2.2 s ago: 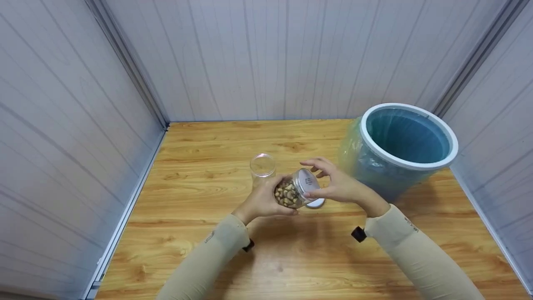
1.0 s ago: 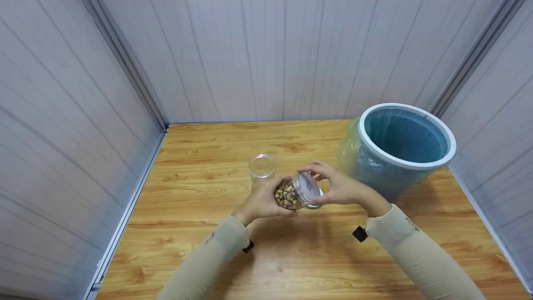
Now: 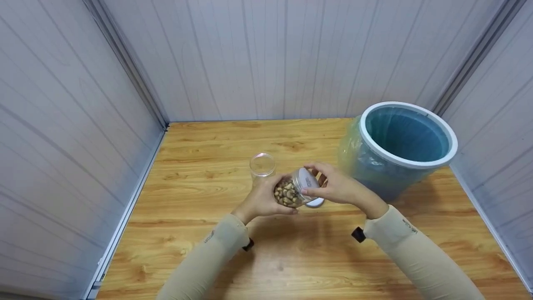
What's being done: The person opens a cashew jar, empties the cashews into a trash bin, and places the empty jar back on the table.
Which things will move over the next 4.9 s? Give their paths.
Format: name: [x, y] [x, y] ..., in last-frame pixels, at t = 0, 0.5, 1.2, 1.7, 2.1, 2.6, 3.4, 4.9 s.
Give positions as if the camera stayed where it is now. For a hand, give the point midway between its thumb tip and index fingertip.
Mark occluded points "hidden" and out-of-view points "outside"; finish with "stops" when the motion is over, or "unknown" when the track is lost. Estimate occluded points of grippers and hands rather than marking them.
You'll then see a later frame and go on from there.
clear plastic jar of cashews: [292, 190] [292, 190] [292, 190] [292, 190] [289, 190] [286, 189] [280, 187] [267, 185]
round white jar lid with printed text: [307, 182] [308, 184] [308, 184] [309, 183] [312, 182] [314, 181] [316, 182] [306, 196]
right hand: [299, 178] [299, 184] [297, 182] [298, 183] [301, 181] [305, 179] [306, 181] [298, 198]

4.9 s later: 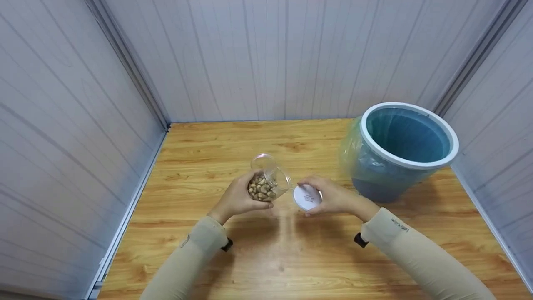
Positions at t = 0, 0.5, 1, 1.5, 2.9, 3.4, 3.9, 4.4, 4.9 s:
round white jar lid with printed text: [307, 196] [302, 206] [295, 213] [292, 220] stops
right hand: [299, 198] [295, 208] [289, 215] [286, 221] [288, 225] [287, 219] [289, 202] [292, 195] [295, 186]

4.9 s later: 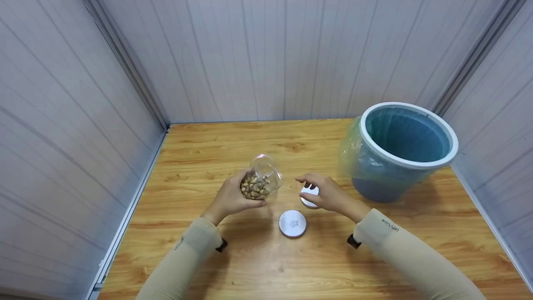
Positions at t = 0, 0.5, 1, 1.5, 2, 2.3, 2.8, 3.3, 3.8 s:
right hand: [295, 186] [299, 179] [304, 171] [311, 162] [320, 154] [327, 149] [340, 144] [354, 137] [370, 132]

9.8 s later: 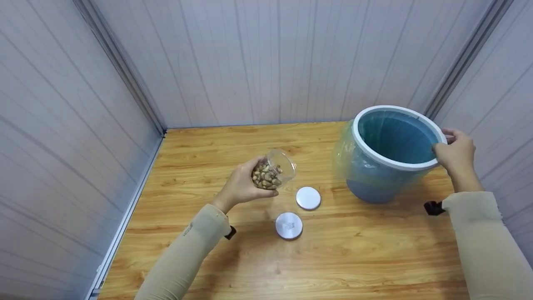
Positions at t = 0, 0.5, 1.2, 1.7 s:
clear plastic jar of cashews: [273, 171] [277, 166] [283, 159] [288, 155]
left hand: [271, 174] [277, 169] [282, 161] [286, 158]

